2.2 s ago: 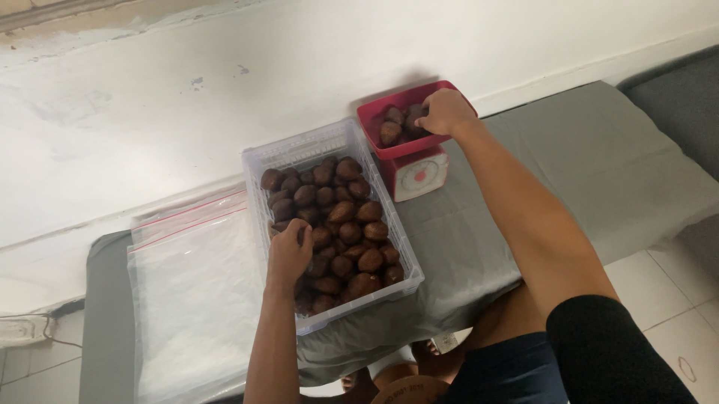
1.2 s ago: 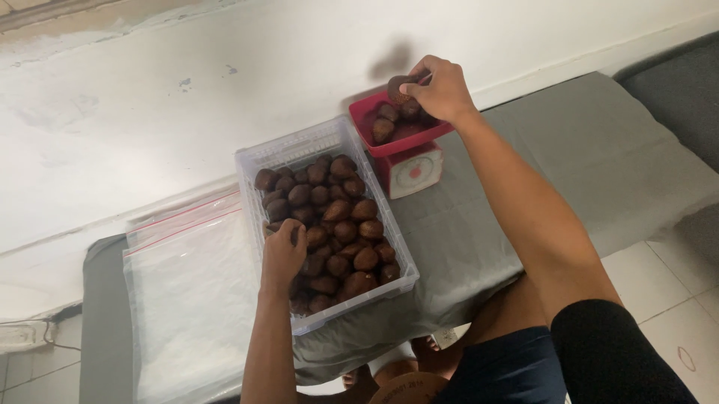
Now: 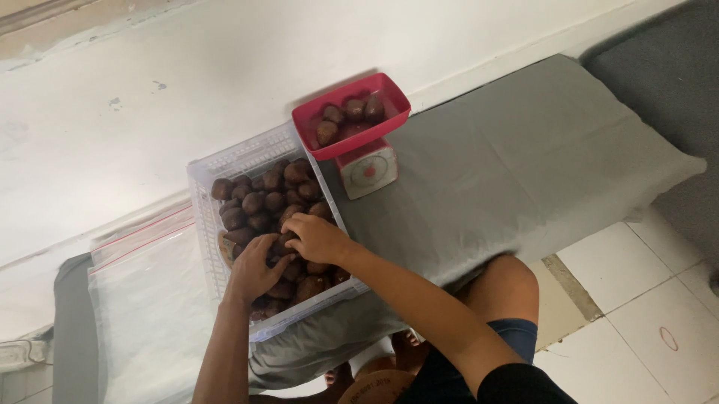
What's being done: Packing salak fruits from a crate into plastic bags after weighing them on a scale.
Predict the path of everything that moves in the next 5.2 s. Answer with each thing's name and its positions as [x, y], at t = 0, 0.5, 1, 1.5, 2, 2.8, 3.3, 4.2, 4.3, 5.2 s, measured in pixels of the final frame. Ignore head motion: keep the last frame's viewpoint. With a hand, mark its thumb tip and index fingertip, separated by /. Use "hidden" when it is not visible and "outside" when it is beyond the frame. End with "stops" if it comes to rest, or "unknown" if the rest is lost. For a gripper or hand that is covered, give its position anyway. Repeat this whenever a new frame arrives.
brown salak fruit: [289, 239] [282, 225] [362, 121] [350, 121] [355, 118] [357, 129] stops
left hand: [289, 258]/[280, 237] [281, 240]/[268, 218] [261, 237]/[262, 226] [258, 232]/[262, 228] [260, 232]/[265, 231] [255, 233]/[262, 232] [256, 234]/[261, 229] [183, 266]/[176, 261] [175, 285]/[164, 281] [121, 333]/[104, 343]
right hand: [285, 243]/[284, 233] [282, 235]/[276, 218] [372, 100]/[366, 101] [358, 108]/[348, 109] [370, 106]/[355, 105] [363, 108]/[362, 107] [346, 99]/[339, 95] [292, 235]/[288, 229] [292, 235]/[289, 229] [299, 227]/[295, 222]

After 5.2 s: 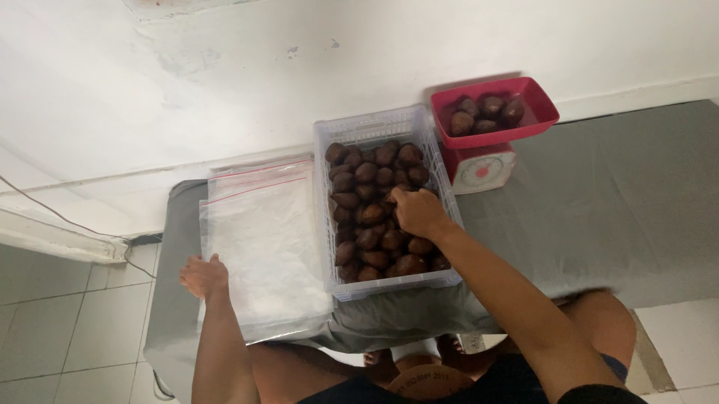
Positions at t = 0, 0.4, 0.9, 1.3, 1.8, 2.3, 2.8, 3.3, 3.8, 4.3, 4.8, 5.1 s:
clear zip bag: [265, 256] [264, 255] [214, 246] [328, 277] [395, 223] [430, 123] [397, 190] [395, 187] [397, 193] [396, 185] stops
left hand: [213, 258]/[198, 261] [209, 241]/[210, 244] [201, 190]/[205, 189] [222, 217]/[235, 198] [321, 136]/[336, 135] [341, 107]/[242, 55] [328, 214]/[319, 209] [356, 211]/[349, 207] [346, 227]/[339, 216] [331, 232]/[324, 232] [334, 236]/[325, 229] [336, 234]/[331, 226]
right hand: [400, 206]/[396, 200] [400, 207]/[396, 203] [403, 208]/[400, 205] [406, 188]/[410, 155] [508, 164]/[513, 134] [530, 147]/[522, 133] [432, 224]/[421, 213] [450, 195]/[438, 196] [456, 193]/[448, 190] [476, 203]/[474, 202] [477, 201]/[480, 196] [475, 202]/[473, 194]

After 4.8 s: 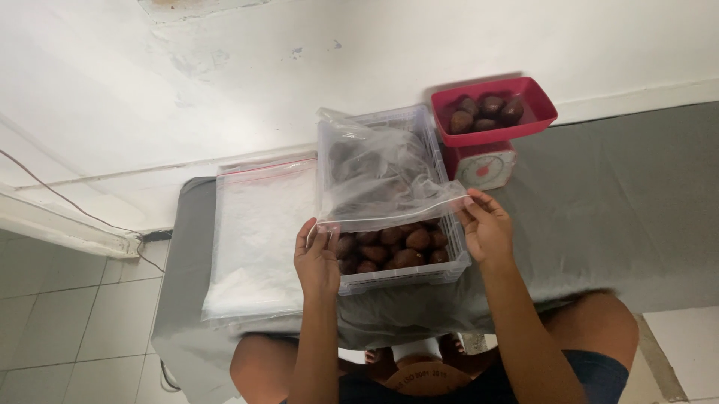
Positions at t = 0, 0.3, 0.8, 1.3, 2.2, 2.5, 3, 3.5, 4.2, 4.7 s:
clear zip bag: [382, 182] [384, 182] [384, 180] [394, 178] [431, 198] [412, 208] [400, 192] [403, 197] [408, 202] [413, 190]
left hand: [324, 230]/[315, 223] [326, 229]/[321, 221] [324, 228]/[315, 225] [328, 217]/[317, 217] [359, 203]/[354, 221] [333, 206]/[331, 211] [323, 217]/[318, 209] [342, 222]/[339, 218] [353, 218]/[344, 205] [338, 212]/[334, 209]
right hand: [465, 199]/[469, 194] [465, 201]/[463, 192] [469, 195]/[471, 190] [499, 186]/[499, 185] [517, 189]/[521, 205] [512, 182]/[508, 201] [486, 196]/[488, 177] [482, 191]/[487, 183] [478, 206]/[484, 168] [489, 192]/[494, 184]

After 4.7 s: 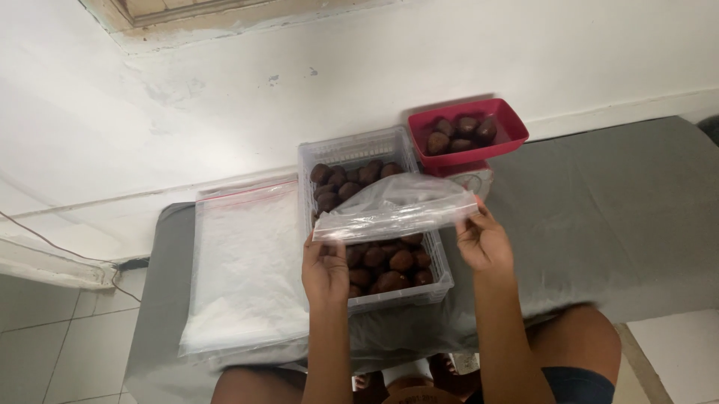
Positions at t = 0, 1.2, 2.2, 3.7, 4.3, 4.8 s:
clear zip bag: [395, 210] [392, 212] [391, 224] [545, 226] [512, 254] [511, 265]
left hand: [321, 235]/[317, 232] [316, 241]/[308, 226] [333, 234]/[328, 230] [478, 218]/[490, 212] [464, 244]/[467, 243] [465, 238]/[465, 239]
right hand: [470, 209]/[475, 202] [469, 212]/[475, 200] [453, 217]/[450, 190] [610, 222]/[626, 201] [485, 288]/[480, 237] [470, 292]/[481, 276]

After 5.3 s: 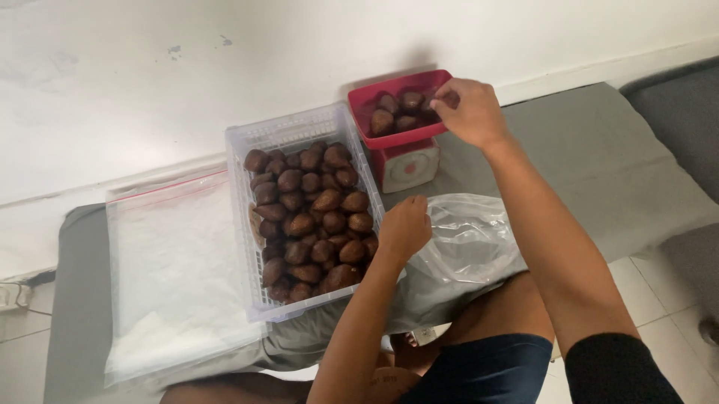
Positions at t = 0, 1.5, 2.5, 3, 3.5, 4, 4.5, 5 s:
clear zip bag: [466, 238] [471, 236] [451, 244] [458, 242] [469, 238] [464, 242] [454, 241] [466, 243]
brown salak fruit: [407, 122] [407, 122] [403, 123] [430, 97] [447, 239] [444, 259] stops
dark brown salak fruit: [433, 107] [435, 247] hidden hidden hidden hidden hidden hidden
round brown salak fruit: [411, 102] [411, 102] [411, 102] [411, 102] [411, 102] [411, 102] [411, 102] [459, 119]
right hand: [433, 104]/[437, 99] [435, 253]/[427, 245] [390, 128]/[411, 120] [426, 116]/[434, 81] [450, 255]/[444, 229] [453, 140]/[454, 130] [416, 106]/[402, 95] [462, 124]/[470, 99]

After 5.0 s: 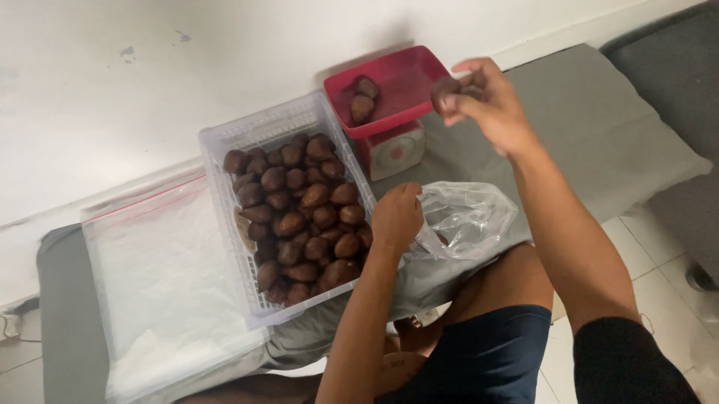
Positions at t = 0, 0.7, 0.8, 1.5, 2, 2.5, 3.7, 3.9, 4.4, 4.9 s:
clear zip bag: [463, 221] [460, 222] [456, 225] [443, 230] [460, 223] [464, 223] [437, 229] [440, 228] [456, 226] [464, 229]
round brown salak fruit: [446, 95] [440, 221] stops
light brown salak fruit: [362, 109] [362, 109] [362, 109] [361, 105] [448, 123] [468, 230] [459, 240] stops
small dark salak fruit: [367, 89] [367, 89] [367, 89] [367, 89] [367, 89] [367, 89] [364, 88] [370, 75] [477, 214] [464, 221]
right hand: [448, 99]/[454, 72] [442, 205]/[434, 195] [447, 183]/[438, 174] [353, 113]/[373, 89] [460, 121]/[448, 103] [469, 238]/[456, 219] [362, 103]/[359, 80] [373, 86]/[367, 71] [476, 219]/[475, 196] [499, 206]/[517, 193]

